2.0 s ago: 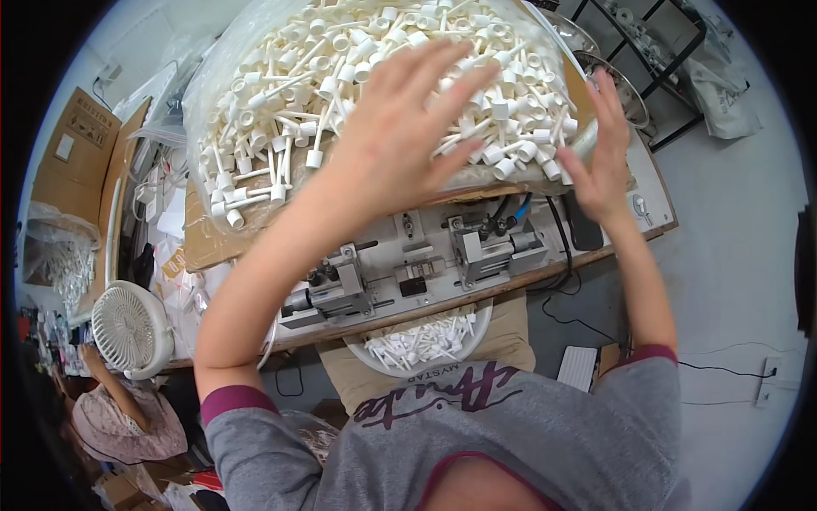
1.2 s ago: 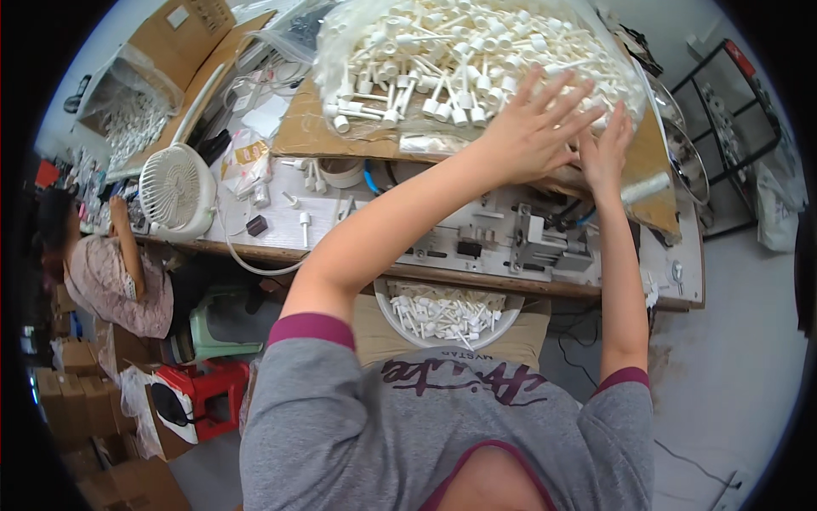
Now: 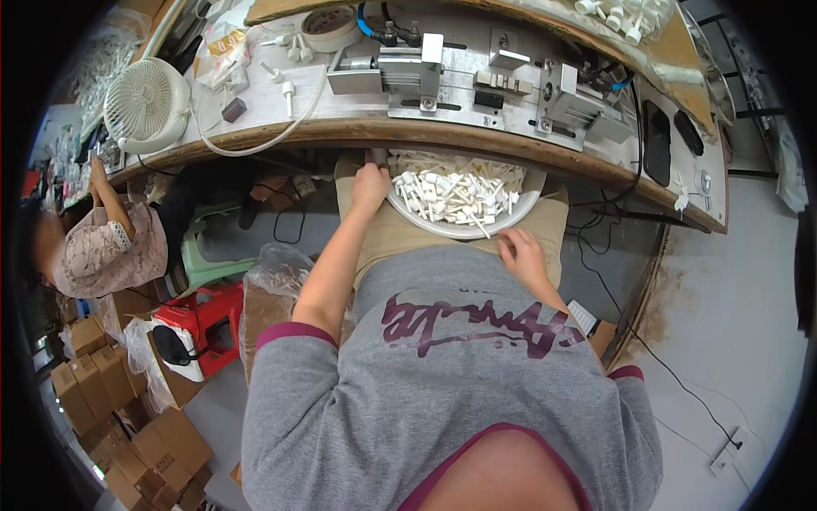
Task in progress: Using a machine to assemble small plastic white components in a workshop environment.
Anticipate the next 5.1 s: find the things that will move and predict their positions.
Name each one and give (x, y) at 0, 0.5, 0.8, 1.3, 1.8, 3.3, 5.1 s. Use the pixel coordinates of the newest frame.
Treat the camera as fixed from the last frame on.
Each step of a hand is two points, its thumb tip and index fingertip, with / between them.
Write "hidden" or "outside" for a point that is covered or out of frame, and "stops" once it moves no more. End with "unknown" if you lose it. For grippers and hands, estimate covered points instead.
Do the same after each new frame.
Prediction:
white plastic stem component: hidden hidden hidden (578, 4) (497, 110) hidden hidden
white plastic stem component: hidden hidden hidden outside outside (490, 84) hidden
left hand: (386, 171)/(368, 161) (395, 200)/(380, 188) (443, 70)/(449, 58) outside (512, 1)/outside (483, 132)/(490, 113) (491, 130)/(491, 111)
right hand: (499, 244)/(501, 234) (483, 227)/(487, 214) (546, 125)/(553, 108) (565, 6)/(582, 2) (500, 142)/(501, 120) (532, 21)/(543, 11) (522, 49)/(531, 28)

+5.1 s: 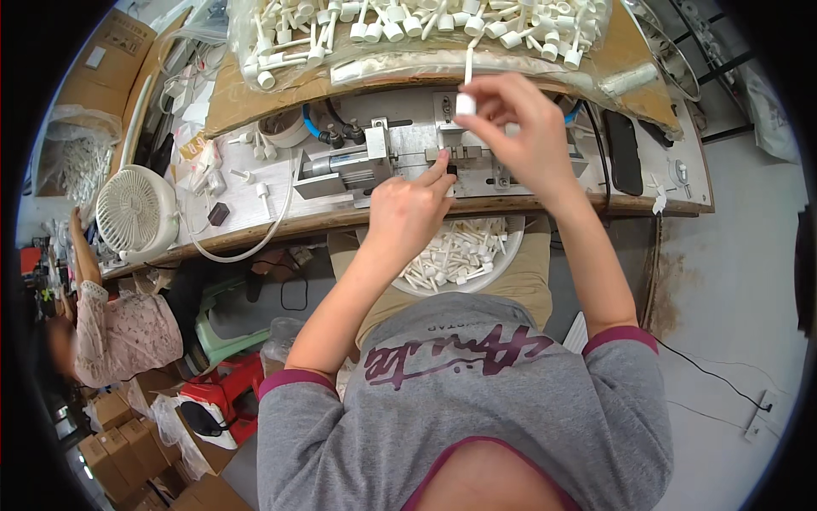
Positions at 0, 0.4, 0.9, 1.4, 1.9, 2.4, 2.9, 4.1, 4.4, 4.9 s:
white plastic stem component: (442, 148) (431, 229) hidden hidden hidden hidden hidden hidden hidden hidden
white plastic stem component: (467, 87) (445, 165) (444, 169) hidden hidden hidden hidden hidden hidden hidden
white plastic stem component: hidden hidden (447, 18) (442, 171) (443, 155) (422, 229) hidden hidden hidden hidden
white plastic stem component: hidden hidden hidden (469, 29) (463, 68) (445, 158) (448, 173) hidden hidden hidden
white plastic stem component: hidden hidden hidden hidden hidden hidden (431, 119) (442, 172) hidden hidden
white plastic stem component: hidden hidden hidden hidden hidden hidden hidden (468, 146) (474, 175) (468, 164)
left hand: (452, 199)/(449, 179) (445, 16)/outside (448, 19)/(437, 3) (449, 204)/(451, 179) (449, 200)/(450, 179) (396, 24)/(388, 7) (439, 148)/(433, 120) (431, 118)/(417, 98) (429, 38)/(428, 28) (459, 35)/(450, 19)
right hand: (462, 117)/(467, 91) (457, 204)/(452, 188) (445, 192)/(445, 163) (465, 38)/(477, 24) (458, 91)/(469, 70) (459, 200)/(455, 187) (458, 115)/(467, 99) (470, 168)/(465, 144) (474, 189)/(468, 170) (468, 176)/(457, 148)

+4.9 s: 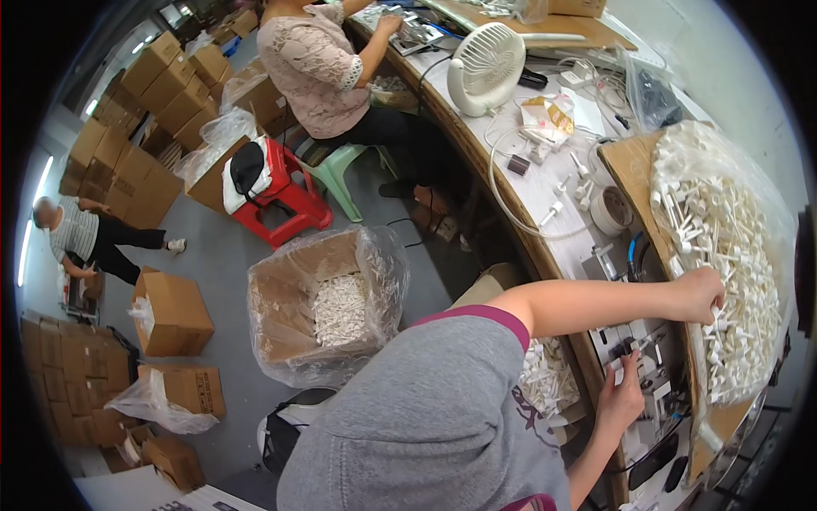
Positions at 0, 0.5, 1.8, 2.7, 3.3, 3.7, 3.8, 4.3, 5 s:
white plastic stem component: (716, 309) (659, 351) (630, 350) hidden hidden hidden hidden hidden hidden
white plastic stem component: hidden (722, 316) (692, 354) (629, 348) hidden hidden hidden hidden hidden
white plastic stem component: hidden hidden hidden (698, 287) (626, 353) (631, 351) (626, 357) hidden hidden
white plastic stem component: hidden hidden hidden hidden hidden (696, 346) (672, 358) (631, 346) hidden
left hand: (702, 320)/(711, 308) (626, 379)/(637, 370) (600, 368)/(612, 363) (695, 295)/(696, 280) (597, 370)/(609, 366) (602, 372)/(616, 364) (617, 366)/(628, 354) (690, 261)/(696, 248) (630, 384)/(630, 384)
right hand: (613, 370)/(631, 354) (713, 313)/(725, 316) (682, 351)/(695, 349) (602, 369)/(613, 361) (706, 318)/(720, 326) (685, 354)/(691, 350) (658, 370)/(671, 365) (611, 369)/(620, 360) (650, 475)/(656, 476)

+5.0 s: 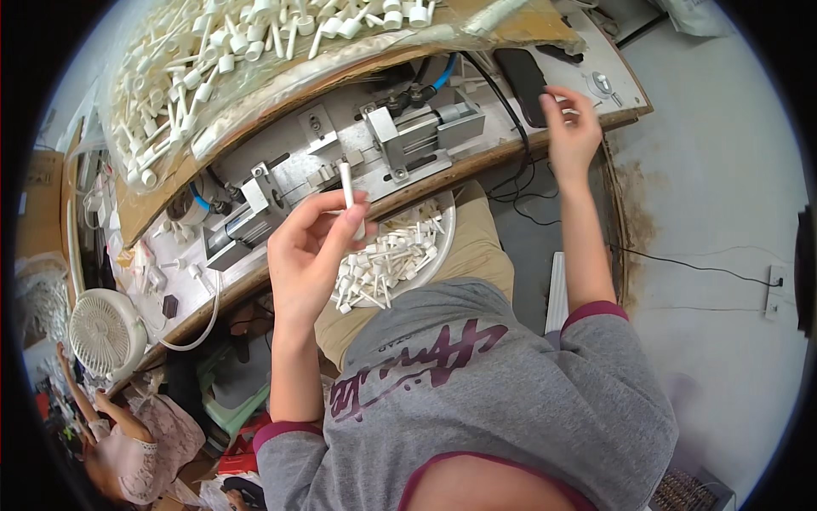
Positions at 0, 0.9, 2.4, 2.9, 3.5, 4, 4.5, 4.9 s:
white plastic stem component: (351, 202) (353, 228) (339, 169) (347, 151) hidden hidden hidden hidden
white plastic stem component: hidden hidden (343, 40) (341, 50) (339, 98) (356, 115) (348, 152) (366, 162)
left hand: (351, 208)/(357, 199) (332, 186)/(334, 227) (356, 210)/(348, 193) (372, 186)/(358, 166) (390, 261)/(353, 225) (302, 186)/(293, 179) (262, 54)/(251, 52) (282, 51)/(285, 48)
right hand: (543, 103)/(548, 94) (375, 221)/(369, 214) (326, 56)/(341, 34) (359, 67)/(351, 43) (351, 119)/(343, 96) (370, 136)/(362, 114) (365, 174)/(357, 158) (378, 186)/(367, 171)

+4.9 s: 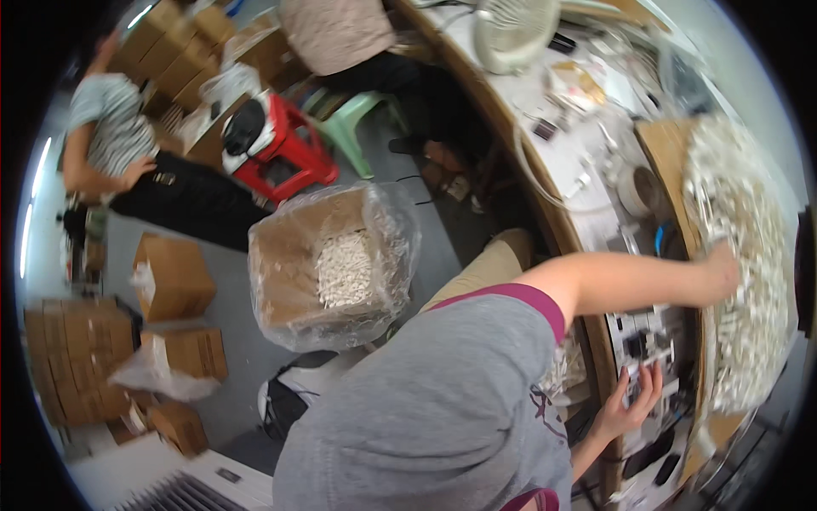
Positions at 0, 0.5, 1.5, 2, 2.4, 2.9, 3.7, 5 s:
white plastic stem component: (648, 365) (634, 347) hidden hidden hidden hidden hidden hidden
white plastic stem component: hidden (717, 287) (638, 340) (645, 338) hidden hidden hidden hidden
white plastic stem component: hidden hidden (725, 331) (691, 357) (642, 338) (643, 348) hidden hidden
white plastic stem component: hidden hidden hidden hidden (714, 221) (699, 290) (635, 332) (637, 332)
left hand: (714, 284)/(713, 283) (714, 306)/(719, 282) (608, 351)/(624, 347) (624, 353)/(636, 344) (711, 232)/(719, 221) (686, 310)/(700, 300) (611, 349)/(629, 344) (612, 355)/(634, 347)
right hand: (630, 371)/(643, 365) (613, 361)/(626, 357) (722, 339)/(728, 346) (669, 361)/(685, 358) (612, 355)/(624, 351) (665, 350)/(676, 347) (727, 319)/(732, 313) (725, 338)/(718, 336)

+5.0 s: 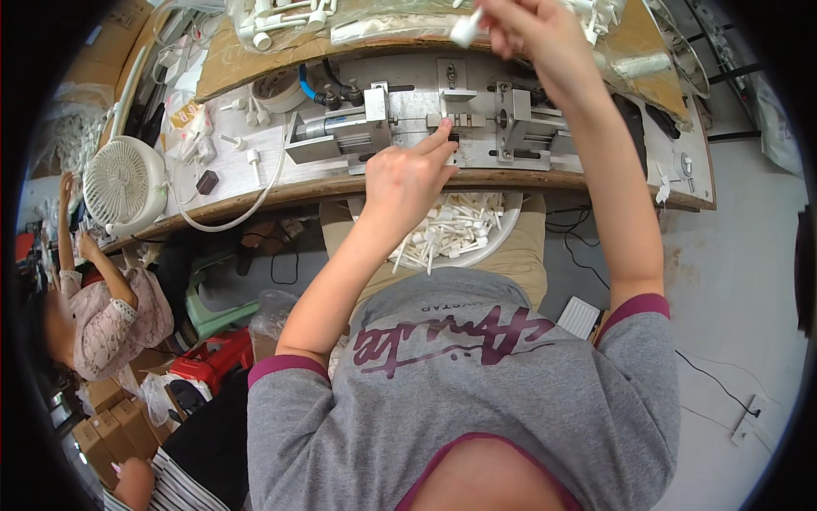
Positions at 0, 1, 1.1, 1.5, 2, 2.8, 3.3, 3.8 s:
white plastic stem component: (446, 125) (445, 123) (444, 123) (425, 191) hidden hidden hidden hidden
white plastic stem component: (468, 26) (485, 34) (481, 47) (445, 129) (444, 139) hidden hidden hidden
white plastic stem component: hidden hidden hidden (319, 15) (391, 67) (446, 124) hidden hidden
white plastic stem component: hidden hidden hidden hidden hidden (481, 42) (444, 127) (444, 141)
left hand: (453, 172)/(453, 140) (454, 170)/(451, 144) (454, 170)/(451, 142) (320, 19)/(312, 4) (407, 93)/(396, 65) (450, 170)/(449, 147) outside (420, 56)/(415, 31)
right hand: (479, 6)/(480, 15) (479, 57)/(492, 44) (477, 75)/(488, 57) (450, 177)/(450, 159) (446, 132)/(449, 106) (475, 61)/(476, 44) (449, 172)/(452, 156) (439, 136)/(444, 104)

